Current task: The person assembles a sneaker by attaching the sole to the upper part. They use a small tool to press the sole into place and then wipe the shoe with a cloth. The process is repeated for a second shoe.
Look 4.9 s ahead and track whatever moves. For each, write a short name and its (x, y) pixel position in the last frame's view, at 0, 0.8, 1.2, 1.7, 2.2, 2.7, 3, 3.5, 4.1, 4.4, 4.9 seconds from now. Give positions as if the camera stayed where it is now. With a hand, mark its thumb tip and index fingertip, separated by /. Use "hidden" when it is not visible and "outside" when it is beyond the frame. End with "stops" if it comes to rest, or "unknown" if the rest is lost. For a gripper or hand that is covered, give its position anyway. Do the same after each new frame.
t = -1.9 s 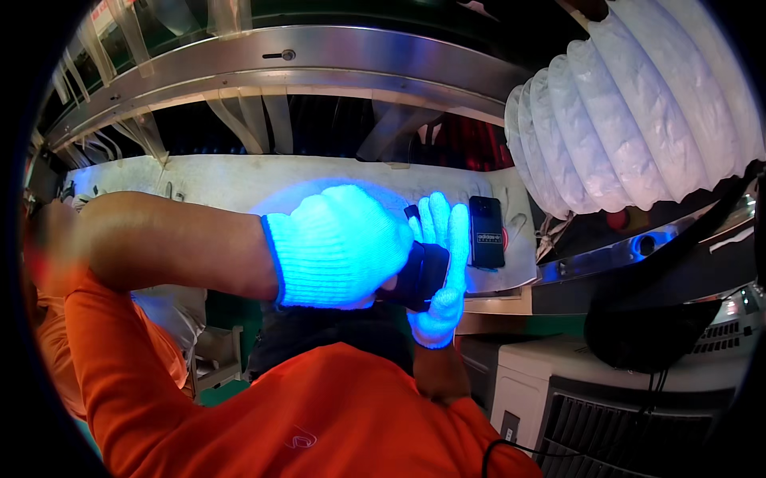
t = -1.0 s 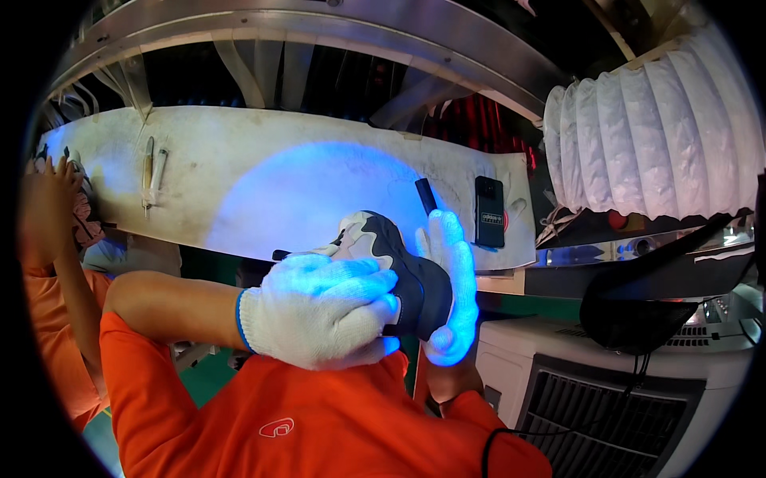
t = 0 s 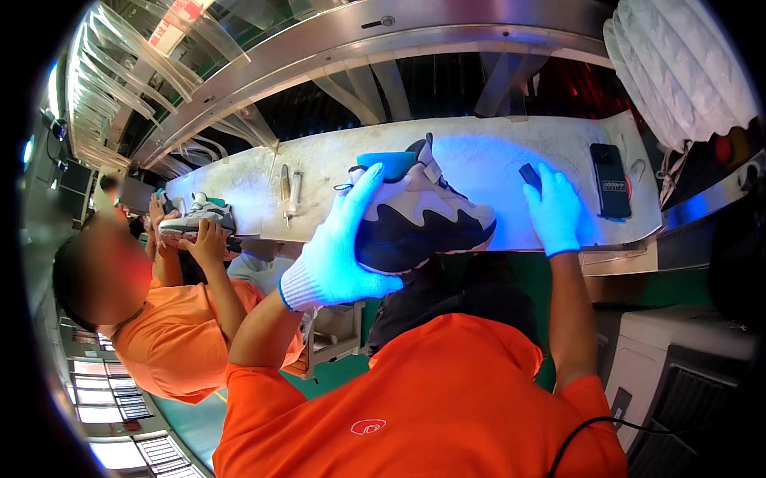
grey and black sneaker with pink sole: (419, 215) (408, 209) (411, 213) (416, 229) (434, 236) (426, 243) (401, 222) (419, 219) (389, 222) (383, 231) (390, 223)
black-handled knife tool: (531, 179) (486, 160) (479, 184) (482, 196) (486, 220) (474, 190) (466, 167) (479, 188) (450, 190) (435, 201) (457, 188)
left hand: (392, 277)/(378, 168) (392, 275)/(389, 160) (405, 284)/(404, 161) (421, 292)/(402, 157) (440, 295)/(419, 163) (431, 280)/(426, 172) (404, 284)/(389, 172) (428, 274)/(435, 191) (395, 281)/(379, 209) (396, 288)/(374, 218) (382, 271)/(359, 203)
right hand: (526, 189)/(543, 168) (512, 128)/(476, 153) (525, 134)/(500, 157) (531, 136)/(488, 156) (552, 145)/(517, 167) (526, 109)/(467, 150) (502, 126)/(450, 154) (537, 135)/(502, 150) (499, 143)/(464, 158) (491, 145)/(448, 165) (505, 130)/(474, 149)

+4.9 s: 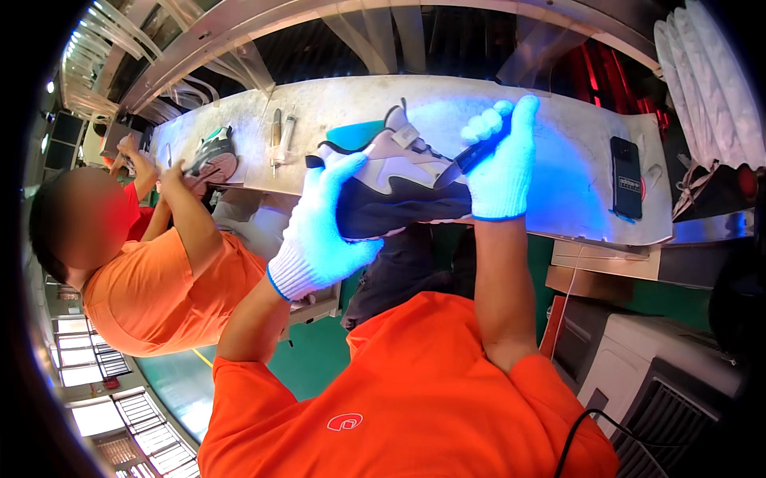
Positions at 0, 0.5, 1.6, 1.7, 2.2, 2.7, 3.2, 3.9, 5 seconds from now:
grey and black sneaker with pink sole: (393, 182) (391, 175) (412, 165) (428, 167) (439, 161) (462, 163) (464, 160) (459, 161) (451, 192)
black-handled knife tool: (473, 153) (474, 147) (532, 201) (531, 199) (536, 160) (523, 161) (521, 146) (547, 167) (557, 172)
left hand: (377, 234)/(360, 154) (384, 229)/(362, 148) (371, 196)/(374, 136) (431, 203)/(454, 142) (380, 181)/(381, 133) (449, 205)/(454, 107) (451, 208)/(459, 113) (460, 214)/(456, 125) (448, 235)/(428, 143)
right hand: (534, 100)/(499, 113) (533, 110)/(475, 123) (569, 148)/(552, 158) (561, 152)/(544, 161) (505, 125)/(501, 134) (481, 123)/(490, 136) (568, 88)/(530, 104) (546, 120)/(536, 132) (479, 237)/(476, 193)

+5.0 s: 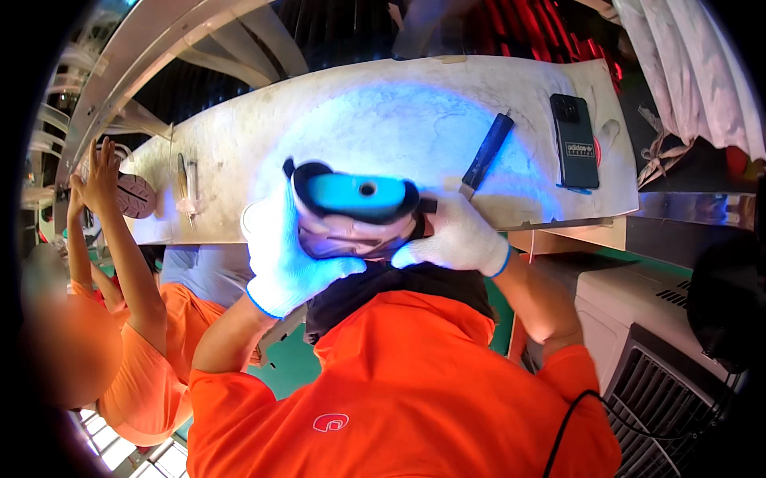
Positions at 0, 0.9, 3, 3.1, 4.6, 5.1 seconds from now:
grey and black sneaker with pink sole: (353, 215) (341, 242) (317, 175) (315, 176) (329, 151) (314, 132)
left hand: (365, 259)/(309, 171) (333, 266)/(308, 208) (277, 171)/(329, 149) (275, 171)/(326, 149) (280, 148)/(336, 133) (271, 138)/(331, 126)
right hand: (398, 256)/(384, 207) (403, 256)/(378, 203) (323, 273)/(362, 172) (322, 270)/(360, 172) (316, 261)/(390, 150) (310, 252)/(376, 138)

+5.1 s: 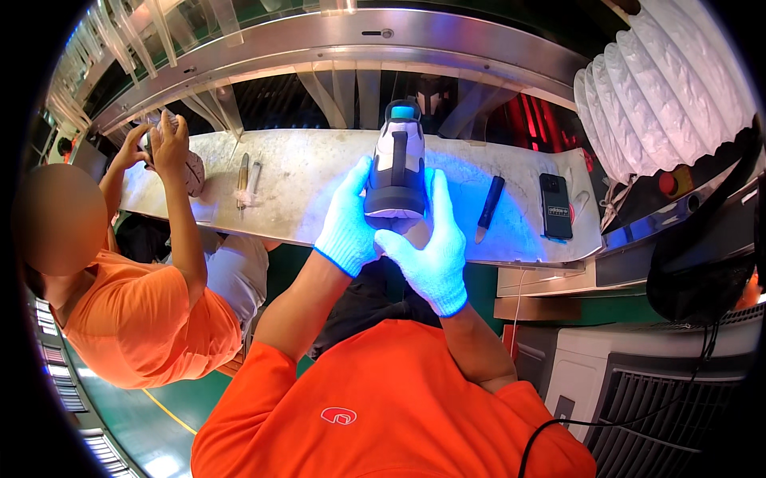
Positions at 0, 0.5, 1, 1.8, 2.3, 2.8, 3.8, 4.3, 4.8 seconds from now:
grey and black sneaker with pink sole: (397, 163) (397, 164) (396, 168) (402, 188) (397, 190) (412, 186) (410, 182) (404, 200) (411, 166)
black-handled knife tool: (490, 208) (490, 208) (490, 208) (490, 208) (490, 208) (485, 191) (463, 245) hidden hidden
left hand: (362, 160)/(401, 166) (361, 163)/(399, 167) (360, 167)/(397, 166) (370, 190)/(406, 183) (377, 265)/(375, 193) (387, 221)/(386, 167) (385, 209)/(378, 158) (381, 234)/(369, 191) (328, 192)/(304, 161)
right hand: (378, 236)/(437, 174) (376, 239)/(437, 174) (384, 238)/(428, 180) (397, 241)/(434, 199) (425, 198)/(419, 178) (474, 198)/(503, 175) (441, 221)/(447, 224) (454, 210)/(461, 183) (483, 202)/(465, 161)

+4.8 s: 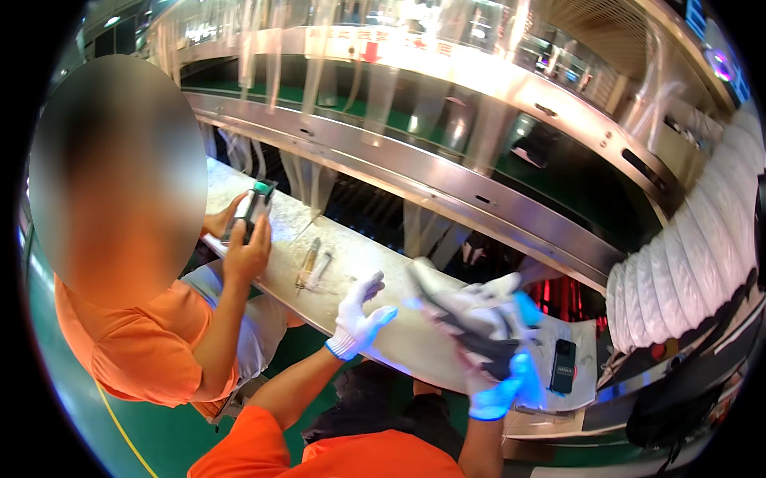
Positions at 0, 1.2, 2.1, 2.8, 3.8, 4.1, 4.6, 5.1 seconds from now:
black-handled knife tool: hidden hidden (514, 374) (514, 374) (506, 368) (513, 339) (509, 341) (507, 332)
left hand: (397, 314)/(379, 276) (397, 330)/(389, 315) (384, 335)/(385, 316) (384, 336)/(386, 317) (456, 347)/(444, 316) (457, 320)/(438, 278) (446, 335)/(458, 317) (570, 222)/(576, 208)
right hand: (521, 357)/(512, 323) (463, 156)/(471, 149) (592, 304)/(598, 303) (583, 287)/(593, 284) (500, 378)/(523, 360) (511, 354)/(520, 342) (510, 349)/(520, 341) (505, 348)/(512, 343)

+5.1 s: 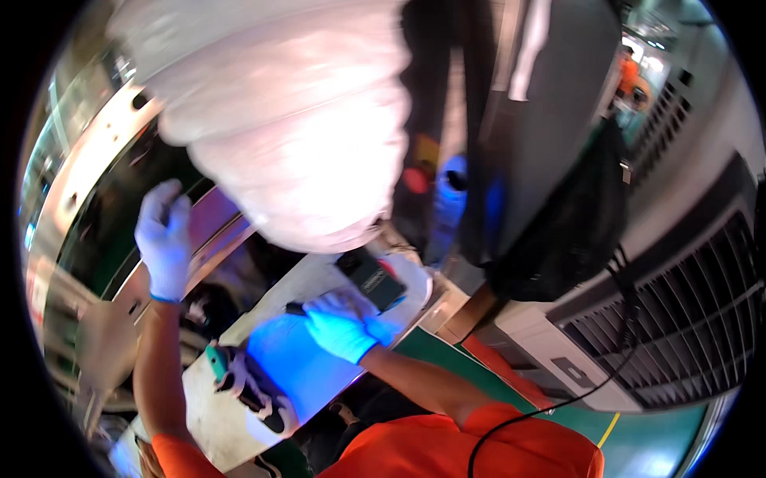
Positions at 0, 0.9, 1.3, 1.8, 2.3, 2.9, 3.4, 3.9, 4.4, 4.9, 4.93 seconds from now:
black-handled knife tool: (299, 310) (292, 316) (300, 312) (317, 314) stops
sneaker upper on green last: (250, 387) (250, 387) (250, 387) (250, 387) (264, 401) (273, 404) (274, 405) (276, 407) (235, 399) (260, 408) (262, 408)
white and pink shoe sole: hidden hidden (179, 204) (297, 379) (312, 373) (318, 377) (333, 345) (318, 383) (305, 397) (310, 440) (311, 441)
left hand: (190, 206)/(183, 186) (203, 181)/(203, 171) (169, 220)/(167, 207) (325, 429)/(300, 406) (290, 412)/(243, 396) (336, 451)/(296, 442) (329, 446)/(294, 438) (325, 448)/(294, 441) (271, 428)/(251, 412) (300, 434)/(276, 431) (303, 436)/(282, 434)
right hand: (315, 321)/(315, 310) (304, 324)/(307, 315) (305, 326)/(304, 314) (329, 361)/(326, 332) (350, 410)/(331, 392) (354, 430)/(347, 384) (367, 376)/(366, 354) (350, 409)/(348, 374) (337, 415)/(326, 404) (314, 435)/(298, 413) (316, 434)/(298, 414)

